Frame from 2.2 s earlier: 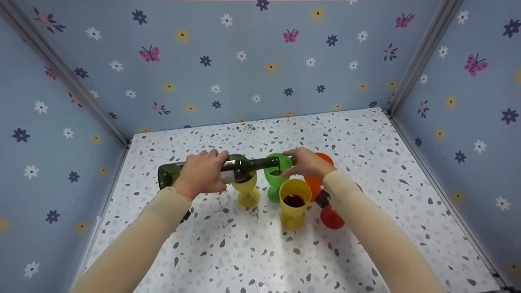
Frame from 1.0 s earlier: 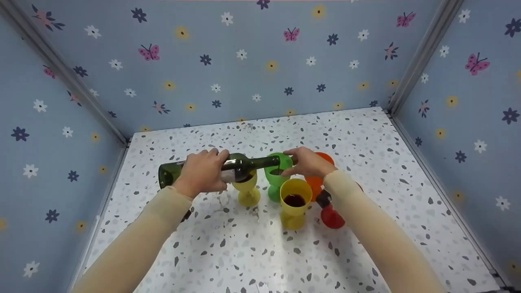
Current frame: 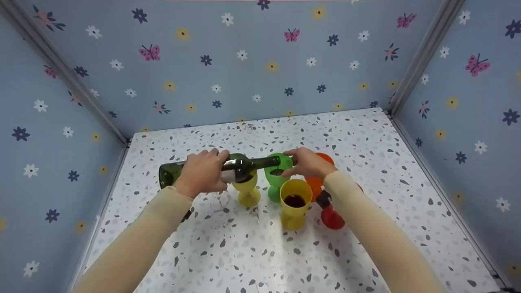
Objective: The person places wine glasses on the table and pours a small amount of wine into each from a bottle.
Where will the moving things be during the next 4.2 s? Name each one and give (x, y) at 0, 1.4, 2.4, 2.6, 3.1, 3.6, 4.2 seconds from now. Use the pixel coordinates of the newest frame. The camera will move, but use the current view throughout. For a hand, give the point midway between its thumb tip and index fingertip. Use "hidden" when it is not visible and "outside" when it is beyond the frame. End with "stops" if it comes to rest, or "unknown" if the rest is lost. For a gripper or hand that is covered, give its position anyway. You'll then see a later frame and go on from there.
green glass wine bottle: (216, 169) (218, 169) (218, 170) (217, 171) (218, 172) (227, 170) (245, 162)
left hand: (218, 168) (221, 165) (222, 166) (219, 168) (221, 167) (231, 166) (248, 158)
right hand: (277, 161) (277, 161) (277, 160) (277, 157) (300, 157) (317, 160) (316, 161)

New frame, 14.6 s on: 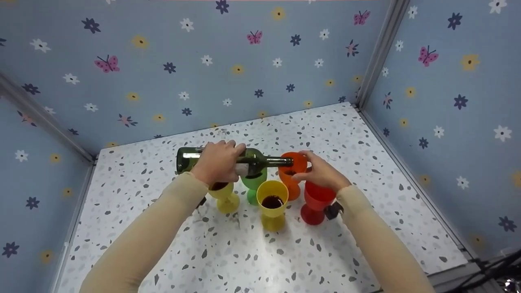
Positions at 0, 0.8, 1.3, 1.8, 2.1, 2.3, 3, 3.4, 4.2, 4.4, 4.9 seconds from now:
green glass wine bottle: (232, 161) (232, 161) (232, 161) (232, 161) (232, 161) (232, 161) (232, 162) (240, 169) (240, 176) (238, 177) (238, 184)
left hand: (233, 160) (233, 160) (233, 160) (233, 160) (233, 160) (233, 159) (235, 159) (243, 164) (243, 171) (241, 172) (240, 181)
right hand: (288, 160) (289, 160) (289, 161) (288, 161) (288, 160) (289, 160) (296, 151) (312, 176) (308, 181) (307, 182) (301, 185)

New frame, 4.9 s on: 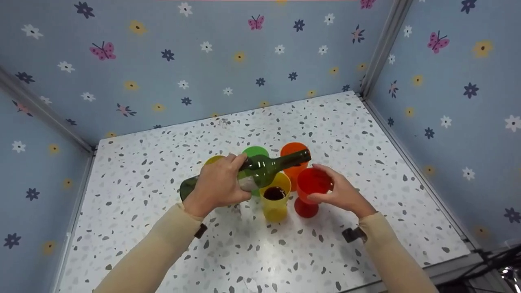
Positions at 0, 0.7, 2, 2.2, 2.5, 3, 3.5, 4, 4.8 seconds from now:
left hand: (242, 172) (249, 175) (248, 173) (250, 172) (251, 171) (251, 171) stops

